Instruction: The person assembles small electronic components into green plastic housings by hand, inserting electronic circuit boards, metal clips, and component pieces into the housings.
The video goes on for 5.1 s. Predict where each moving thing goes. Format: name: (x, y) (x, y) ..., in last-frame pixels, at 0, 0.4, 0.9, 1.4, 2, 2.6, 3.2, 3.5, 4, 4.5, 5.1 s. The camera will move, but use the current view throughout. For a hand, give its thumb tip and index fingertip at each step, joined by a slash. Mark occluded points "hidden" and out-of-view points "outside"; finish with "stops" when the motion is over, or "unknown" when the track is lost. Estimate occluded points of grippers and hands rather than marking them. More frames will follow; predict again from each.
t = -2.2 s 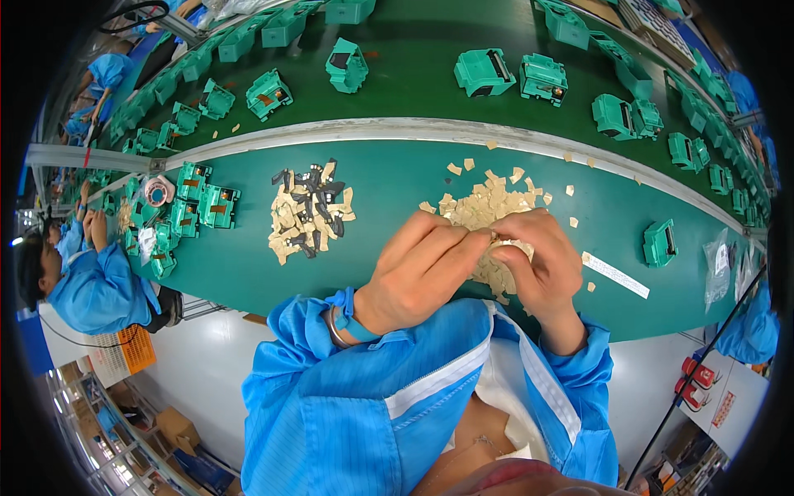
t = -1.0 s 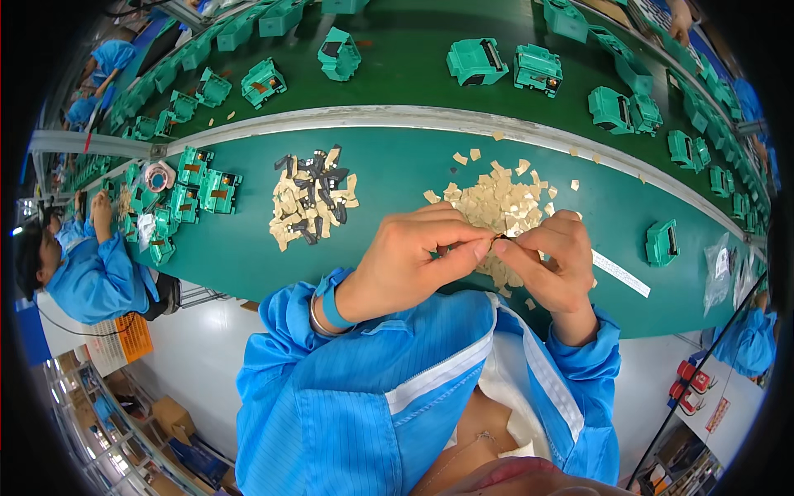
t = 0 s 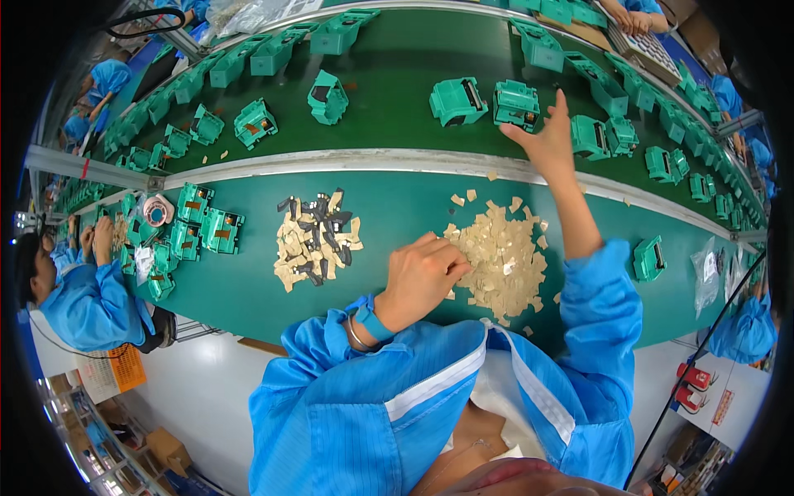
green plastic housing: (516, 105) (497, 147) (464, 255) (461, 260) (465, 262) (466, 258) (501, 257) (506, 257) (509, 254) (513, 251) (367, 102)
small black flex circuit strip: (504, 284) (517, 286) (534, 288) (523, 281) (516, 275) (500, 288) (485, 290) (483, 289) (483, 289) (457, 281) hidden
left hand: (460, 266)/(461, 256) (444, 249)/(443, 212) (471, 303)/(451, 225) (467, 306)/(436, 233) (469, 304)/(431, 233) (447, 296)/(436, 243) (429, 282)/(453, 247) (427, 281)/(453, 246) unknown
right hand: (507, 124)/(559, 92) (512, 179)/(540, 90) (542, 304)/(559, 279) (509, 291)/(526, 271) (505, 286)/(519, 267) (505, 297)/(525, 275) (503, 283)/(515, 279) (502, 282)/(515, 279) (499, 284)/(514, 279) (495, 260)/(517, 200) (528, 247)/(533, 224)

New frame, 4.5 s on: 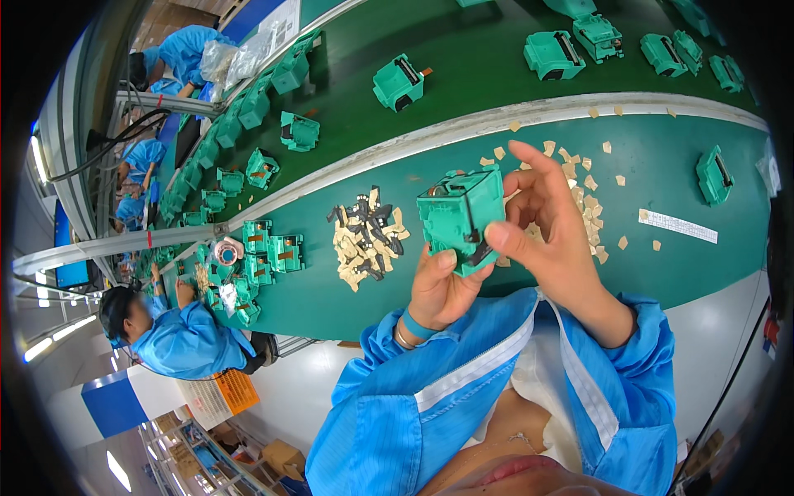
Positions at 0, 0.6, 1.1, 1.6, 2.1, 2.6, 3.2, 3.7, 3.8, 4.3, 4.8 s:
green plastic housing: (462, 218) (341, 110) (314, 130) stops
green plastic housing: (553, 55) (553, 55) (553, 55) (553, 55) (553, 55) (553, 55) (553, 55) (553, 55) (553, 55) (553, 55) (498, 67)
small black flex circuit strip: hidden hidden hidden (492, 249) (501, 244) (513, 246) (521, 234) (526, 235) (527, 238) (524, 245) hidden
left hand: (437, 255)/(465, 208) (365, 120)/(315, 110) (406, 224)/(401, 213) (486, 260)/(460, 191) (486, 254)/(486, 237) (503, 257)/(508, 244) (503, 240)/(505, 227) (512, 251)/(514, 241) (516, 249)/(520, 241) (510, 239)/(517, 248) (488, 238)/(476, 232)
right hand: (496, 224)/(511, 151) (556, 198)/(557, 171) (540, 232)/(535, 218) (496, 244)/(481, 226) (510, 257)/(504, 242) (520, 252)/(517, 237) (538, 248)/(543, 239) (536, 252)/(528, 240) (537, 252)/(530, 242) (536, 250)/(530, 249) (516, 84)/(499, 18)

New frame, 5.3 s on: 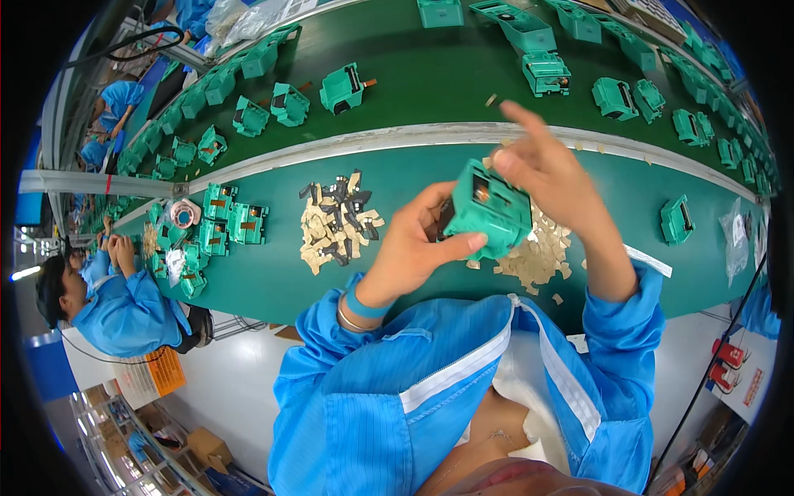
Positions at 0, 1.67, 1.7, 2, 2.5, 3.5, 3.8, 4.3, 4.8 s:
green plastic housing: (488, 211) (446, 206) (445, 205) (454, 207) (469, 212) (369, 83) stops
left hand: (480, 242)/(474, 185) (453, 246)/(441, 197) (447, 247)/(440, 200) (440, 245)/(443, 196) (434, 232)/(457, 200) (377, 90)/(342, 66) (388, 149)/(376, 124) (374, 231)/(369, 218) (345, 231)/(346, 218)
right hand: (489, 168)/(500, 121) (527, 253)/(541, 195) (534, 248)/(551, 188) (515, 244)/(531, 230) (507, 242)/(523, 234) (541, 198)/(553, 169) (560, 218)/(566, 200) (526, 241)/(527, 231) (480, 243)/(475, 235)

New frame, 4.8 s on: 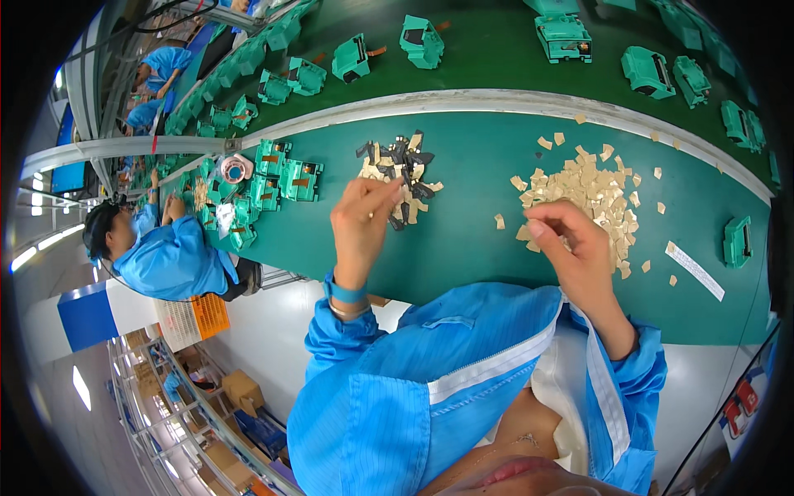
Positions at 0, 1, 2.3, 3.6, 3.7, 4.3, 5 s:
green plastic housing: (563, 38) (563, 38) (563, 38) (508, 25) (494, 49) (543, 195) (534, 194)
small black flex circuit strip: (403, 190) (543, 240) (558, 239) hidden hidden (614, 236) (607, 235)
left hand: (396, 195)/(398, 182) (524, 246)/(531, 231) (540, 239)/(549, 240) (512, 202)/(496, 174) (484, 180)/(467, 149) (521, 238)/(518, 165) (527, 255)/(489, 162)
right hand: (535, 224)/(531, 215) (547, 252)/(554, 229) (569, 259)/(569, 243) (508, 54)/outside (510, 81)/outside (622, 253)/(641, 218) (590, 244)/(608, 229)

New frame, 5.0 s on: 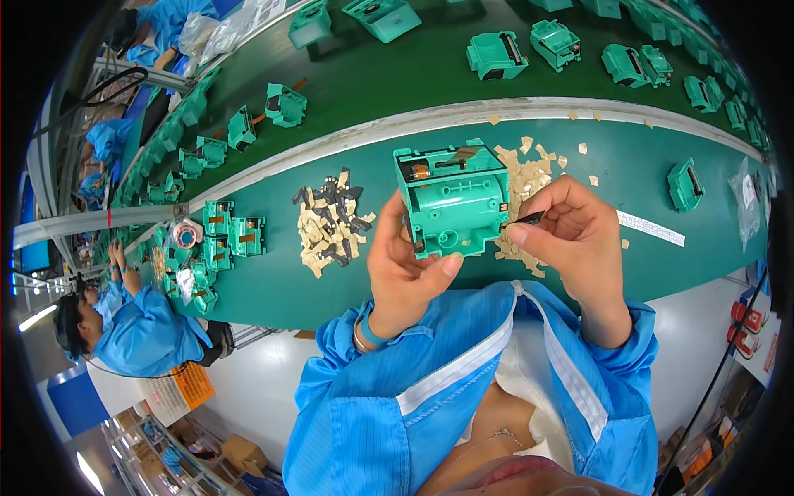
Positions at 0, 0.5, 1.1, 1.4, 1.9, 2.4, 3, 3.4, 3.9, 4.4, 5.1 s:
green plastic housing: (452, 201) (462, 199) (447, 192) (478, 189) (491, 180) (491, 178) (475, 160) (338, 77) (324, 83) stops
small black flex circuit strip: (528, 218) (532, 218) (498, 224) (490, 229) (474, 229) (470, 229) (446, 214) hidden hidden hidden hidden
small black flex circuit strip: hidden hidden hidden hidden hidden hidden hidden hidden hidden (393, 211) (473, 206)
left hand: (459, 256)/(410, 183) (468, 262)/(412, 185) (422, 249)/(423, 200) (422, 246)/(438, 200) (414, 238)/(454, 205) (413, 234)/(453, 202) (405, 235)/(430, 188) (347, 107)/(312, 81) (365, 205)/(355, 199) (381, 203)/(382, 198) (452, 222)/(454, 201)
right hand: (515, 231)/(529, 213) (515, 230)/(532, 213) (528, 246)/(540, 175) (503, 221)/(515, 213) (493, 219)/(510, 212) (489, 218)/(507, 214) (494, 173)/(500, 145) (519, 169)/(518, 155) (518, 170)/(516, 161) (438, 221)/(436, 208) (489, 205)/(478, 205)

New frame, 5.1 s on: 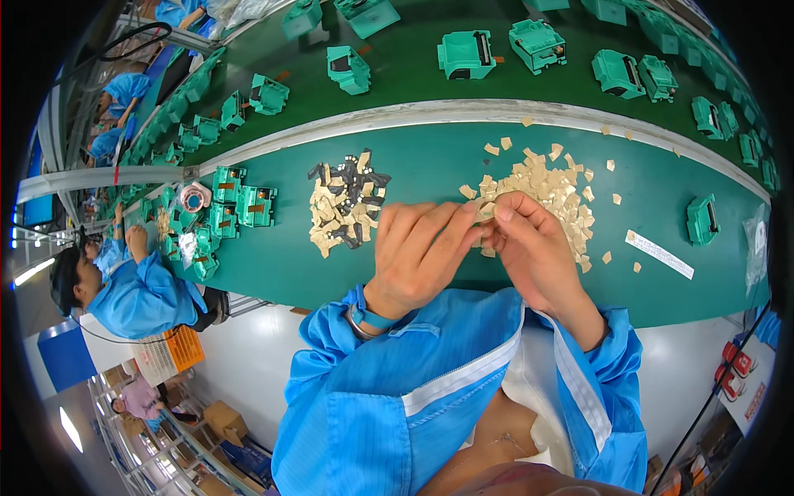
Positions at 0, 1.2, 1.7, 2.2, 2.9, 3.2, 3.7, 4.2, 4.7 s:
green plastic housing: (465, 55) (465, 55) (465, 55) (465, 55) (465, 55) (438, 56) (500, 197) (482, 208) (485, 215)
small black flex circuit strip: (485, 213) (511, 244) (507, 231) (507, 233) (558, 173) (565, 172) (565, 232) (564, 235) (572, 227)
left hand: (461, 225)/(467, 206) (489, 246)/(494, 238) (489, 241)/(493, 229) (489, 227)/(495, 231) (459, 73)/(399, 36) (425, 49)/(432, 46) (426, 165)/(491, 161) (465, 252)/(483, 185) (481, 259)/(481, 183)
right hand: (501, 215)/(491, 213) (521, 252)/(519, 246) (523, 243)/(518, 227) (524, 247)/(521, 233) (555, 199)/(565, 171) (559, 195)/(571, 174) (567, 246)/(586, 229) (572, 237)/(592, 219) (559, 242)/(576, 221)

